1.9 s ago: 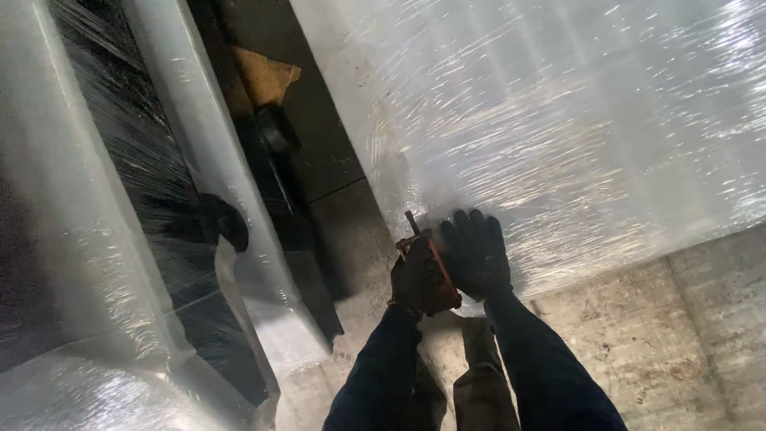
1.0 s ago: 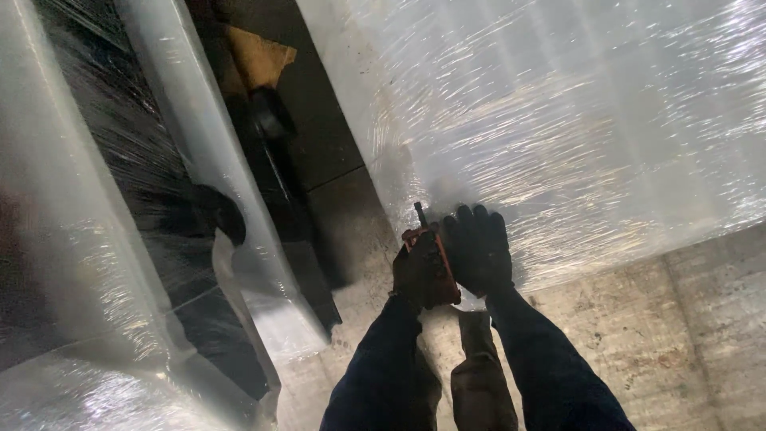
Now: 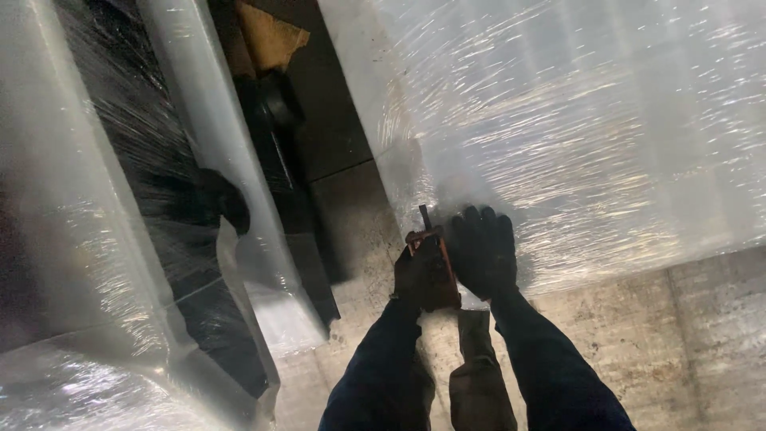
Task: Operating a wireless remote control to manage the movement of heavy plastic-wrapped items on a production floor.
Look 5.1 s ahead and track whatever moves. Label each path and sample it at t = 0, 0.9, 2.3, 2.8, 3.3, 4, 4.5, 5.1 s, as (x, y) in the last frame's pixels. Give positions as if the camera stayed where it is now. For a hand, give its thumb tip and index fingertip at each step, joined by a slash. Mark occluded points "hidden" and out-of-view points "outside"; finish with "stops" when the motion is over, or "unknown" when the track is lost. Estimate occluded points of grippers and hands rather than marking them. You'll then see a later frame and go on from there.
orange wireless remote control: (433, 268) (426, 298) (426, 286) (429, 268) (407, 195) (371, 107) (381, 122) (386, 119)
large plastic-wrapped panel: (563, 132) (550, 138) (561, 109) (580, 106) (578, 66) (546, 68) (550, 65) (555, 65)
left hand: (426, 243)/(429, 238) (419, 275)/(425, 266) (422, 264)/(427, 265) (416, 247)/(424, 249) (387, 174)/(399, 176) (358, 96)/(358, 78) (378, 112)/(376, 99) (382, 102)/(381, 87)
right hand: (448, 240)/(454, 224) (512, 265)/(525, 247) (528, 284)/(524, 274) (481, 286)/(475, 280) (468, 283)/(462, 272) (452, 225)/(443, 192) (451, 237)/(441, 209) (452, 231)/(444, 200)

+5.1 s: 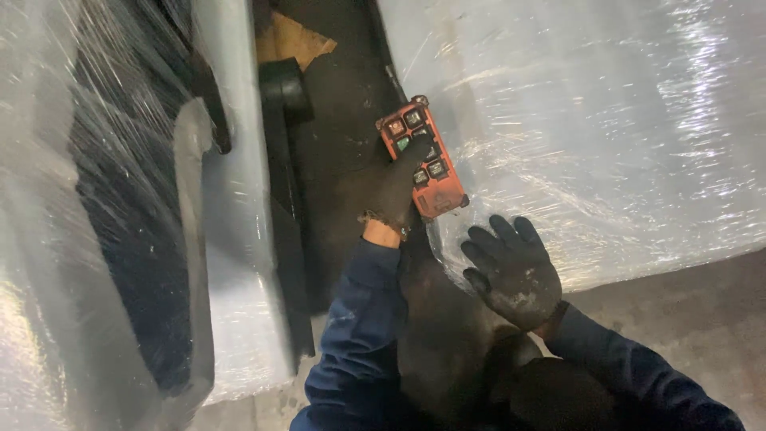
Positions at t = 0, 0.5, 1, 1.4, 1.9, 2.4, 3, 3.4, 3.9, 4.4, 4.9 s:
orange wireless remote control: (423, 159) (414, 156) (411, 157) (415, 160) (408, 165) (409, 170) (417, 163) (415, 165) (412, 161) (415, 163) (420, 166)
large plastic-wrapped panel: (580, 132) (584, 130) (580, 138) (584, 142) (587, 141) (578, 144) (580, 147) (591, 142) (591, 139) (597, 142) (599, 145)
left hand: (422, 143)/(421, 131) (415, 140)/(412, 131) (413, 140)/(410, 134) (412, 147)/(414, 139) (401, 156)/(402, 145) (407, 155)/(407, 150) (413, 153)/(416, 145) (415, 150)/(415, 141) (409, 150)/(407, 140) (413, 150)/(416, 141) (419, 145)/(421, 143)
right hand: (472, 274)/(466, 243) (477, 270)/(471, 241) (479, 275)/(475, 246) (479, 275)/(476, 246) (483, 266)/(478, 233) (481, 259)/(478, 230) (488, 257)/(490, 228) (486, 253)/(487, 227) (482, 250)/(483, 221) stops

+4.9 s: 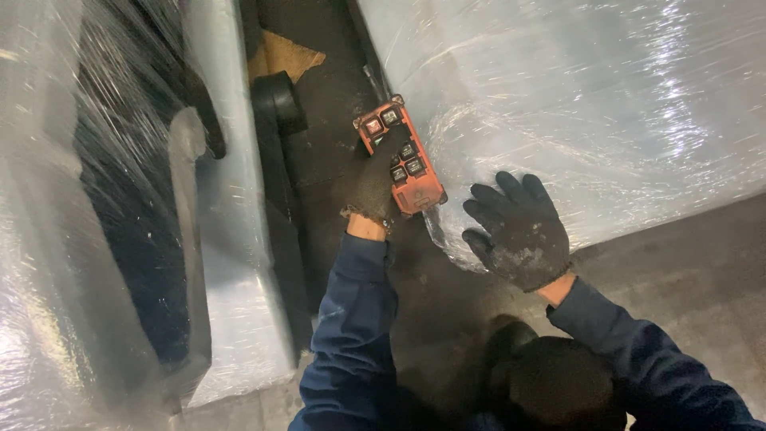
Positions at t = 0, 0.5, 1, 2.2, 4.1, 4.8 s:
orange wireless remote control: (400, 157) (402, 157) (399, 170) (396, 174) (402, 186) (389, 202)
left hand: (395, 136)/(399, 135) (400, 136)/(400, 132) (389, 134)/(394, 131) (384, 136)/(394, 133) (395, 150)/(400, 149) (381, 165)/(388, 166)

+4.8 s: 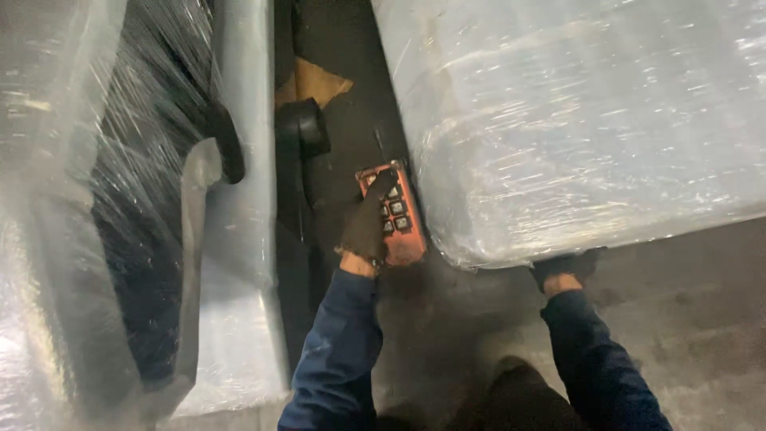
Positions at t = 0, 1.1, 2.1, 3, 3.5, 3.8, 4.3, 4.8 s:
orange wireless remote control: (391, 214) (377, 216) (389, 226) (368, 286) (349, 299) (355, 310) (387, 318) (386, 288)
left hand: (387, 177)/(395, 179) (368, 177)/(373, 175) (370, 195)/(386, 188) (348, 260)/(359, 253) (326, 281)/(336, 274) (333, 295)/(342, 300) (370, 298)/(378, 296) (370, 264)/(383, 252)

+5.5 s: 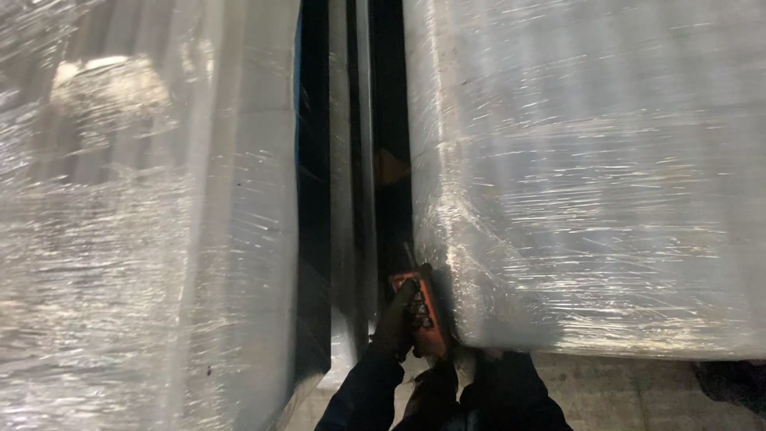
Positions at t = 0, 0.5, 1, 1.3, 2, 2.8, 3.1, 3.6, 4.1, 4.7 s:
orange wireless remote control: (419, 311) (412, 261) (421, 196) (426, 209) (411, 310) (416, 250) (421, 239) (427, 242) (419, 242) (417, 256)
large plastic-wrapped panel: hidden hidden hidden hidden hidden hidden hidden hidden (611, 111) (543, 64)
left hand: (406, 284)/(415, 282) (390, 242)/(410, 229) (412, 197)/(414, 174) (416, 214)/(416, 182) (398, 303)/(405, 286) (413, 253)/(411, 221) (415, 241)/(413, 216) (421, 244)/(424, 217) (416, 246)/(418, 218) (421, 264)/(414, 228)

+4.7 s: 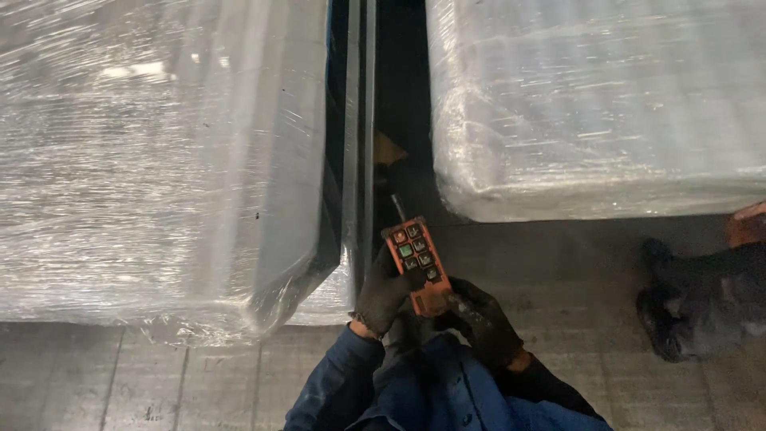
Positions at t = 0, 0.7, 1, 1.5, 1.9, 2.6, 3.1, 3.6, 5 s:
orange wireless remote control: (418, 267) (381, 219) (331, 199) (336, 194) (334, 199) (342, 199) (355, 206) (383, 204) (392, 221)
left hand: (422, 275)/(415, 238) (382, 239)/(379, 203) (339, 218)/(338, 189) (337, 214)/(344, 188) (335, 216)/(338, 189) (344, 214)/(349, 186) (356, 221)/(359, 196) (385, 224)/(387, 198) (389, 234)/(391, 209)
right hand: (454, 297)/(440, 278) (470, 281)/(459, 261) (471, 275)/(461, 259) (460, 286)/(464, 256) (473, 273)/(466, 259) (475, 265)/(467, 255) (477, 265)/(468, 255) (474, 258)/(465, 246) (467, 249)/(457, 238)

